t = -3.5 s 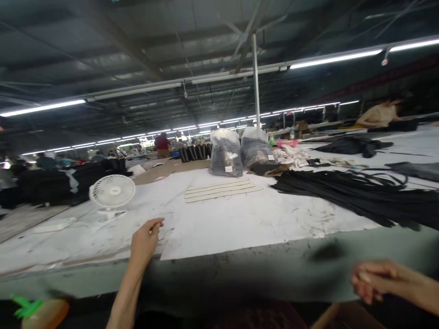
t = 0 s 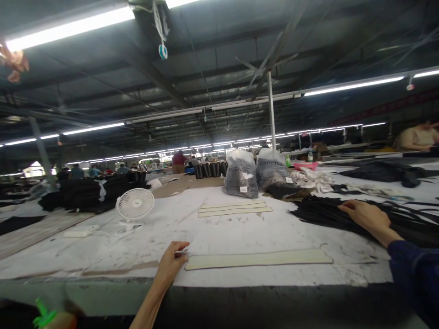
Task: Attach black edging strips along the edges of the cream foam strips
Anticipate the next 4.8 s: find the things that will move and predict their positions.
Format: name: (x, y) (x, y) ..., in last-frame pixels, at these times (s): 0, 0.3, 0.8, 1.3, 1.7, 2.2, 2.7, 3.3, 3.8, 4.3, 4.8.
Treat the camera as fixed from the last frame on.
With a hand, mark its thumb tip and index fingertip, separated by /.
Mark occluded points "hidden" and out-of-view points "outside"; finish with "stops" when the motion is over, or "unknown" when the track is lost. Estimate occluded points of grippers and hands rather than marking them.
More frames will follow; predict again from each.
black edging strip: hidden hidden hidden (347, 198) (343, 197) (342, 199) (339, 200) (341, 198) (339, 202) (330, 193) (341, 177)
right hand: (339, 205)/(343, 208) (338, 203)/(341, 205) (336, 200)/(340, 204) (330, 191)/(335, 194) (328, 190)/(333, 192) (323, 192)/(327, 193) (325, 193)/(326, 197) (323, 191)/(323, 192) (313, 195)/(313, 199) (318, 186)/(321, 186) (325, 163)/(327, 162)

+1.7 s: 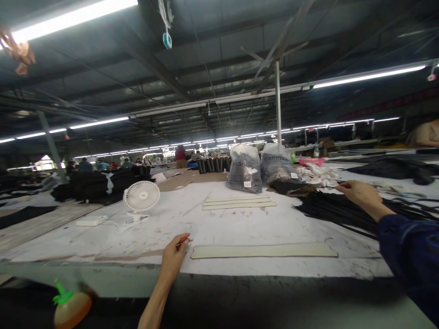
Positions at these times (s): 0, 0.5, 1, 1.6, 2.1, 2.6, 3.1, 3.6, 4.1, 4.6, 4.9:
black edging strip: (351, 193) (350, 195) (346, 196) (349, 193) (347, 198) (337, 189) (351, 172) (315, 187) (285, 260) outside (227, 279)
right hand: (336, 186)/(340, 187) (330, 188)/(333, 189) (332, 189)/(333, 192) (331, 186)/(330, 188) (320, 191)/(320, 194) (325, 182)/(328, 181) (333, 157)/(336, 156) (314, 191)/(304, 186) unknown

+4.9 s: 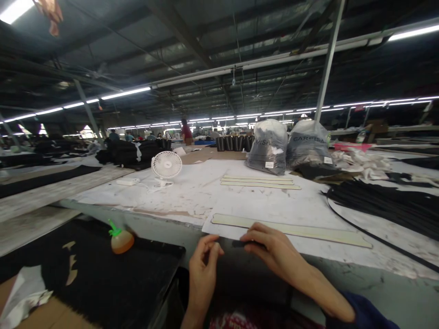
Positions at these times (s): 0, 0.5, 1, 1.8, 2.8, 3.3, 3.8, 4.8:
black edging strip: (248, 245) (238, 228) (236, 228) (237, 227) (241, 228) (270, 246) (272, 249) (272, 252)
left hand: (218, 243)/(217, 239) (208, 219)/(210, 213) (209, 220)/(211, 212) (204, 216)/(206, 209) (207, 224)/(216, 221) (206, 224)/(216, 222) (207, 224)/(216, 222) (212, 221)/(215, 218)
right hand: (246, 247)/(238, 244) (222, 218)/(217, 217) (220, 220)/(215, 221) (219, 219)/(215, 221) (220, 219)/(215, 221) (239, 220)/(233, 222) (242, 223)/(234, 222) (242, 223)/(233, 225)

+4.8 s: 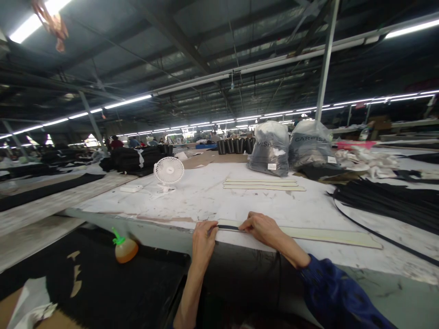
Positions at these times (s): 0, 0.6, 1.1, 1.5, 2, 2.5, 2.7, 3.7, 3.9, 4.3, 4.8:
black edging strip: (279, 259) (281, 262) (280, 263) (280, 262) (281, 261) (282, 265) (283, 265) (285, 234) (285, 234) (285, 234) (276, 234)
left hand: (216, 227)/(219, 223) (214, 226)/(217, 222) (212, 228)/(213, 219) (212, 227)/(213, 219) (223, 228)/(230, 225) (225, 224)/(232, 227) (229, 223)/(237, 220) (232, 231)/(246, 229) (234, 231)/(247, 230) (233, 230)/(245, 231) (255, 219)/(266, 214)
right hand: (247, 228)/(238, 230) (247, 225)/(232, 226) (247, 226)/(232, 228) (245, 226)/(231, 228) (244, 228)/(232, 229) (244, 227)/(232, 229) (244, 227)/(233, 229) (284, 230)/(271, 229) stops

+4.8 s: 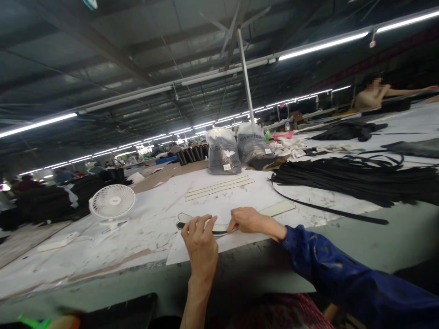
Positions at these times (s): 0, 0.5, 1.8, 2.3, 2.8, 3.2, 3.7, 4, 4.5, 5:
black edging strip: (230, 231) (232, 229) (240, 226) (234, 230) (237, 229) (233, 231) stops
left hand: (208, 225)/(217, 216) (221, 229)/(227, 222) (222, 231)/(233, 226) (247, 221)/(256, 215) (246, 225)/(259, 215) (246, 225)/(262, 220) stops
right hand: (237, 226)/(227, 230) (237, 228)/(228, 230) (262, 218)/(254, 220) (262, 218)/(253, 220) (292, 205)/(284, 206) (295, 205)/(289, 206) (295, 206)/(289, 204) (295, 208)/(289, 204) (298, 203)/(294, 204) (295, 208)/(289, 206)

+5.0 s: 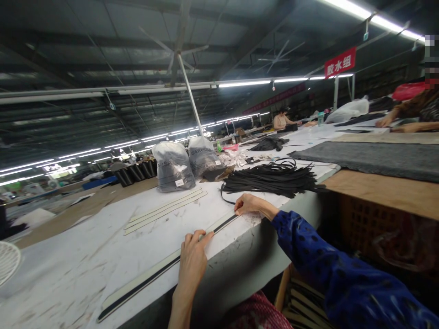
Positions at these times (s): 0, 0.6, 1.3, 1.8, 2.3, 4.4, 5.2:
black edging strip: (180, 258) (179, 258) (180, 259) (177, 261) (190, 249) (183, 258) (183, 258)
black edging strip: (230, 202) (230, 202) (230, 202) (230, 202) (230, 202) (248, 186) (245, 176)
right hand: (239, 213)/(235, 212) (240, 213)/(236, 212) (241, 212)/(236, 211) (240, 213)/(237, 213) (239, 213)/(236, 212) (247, 184)/(249, 182) (245, 176)/(244, 176)

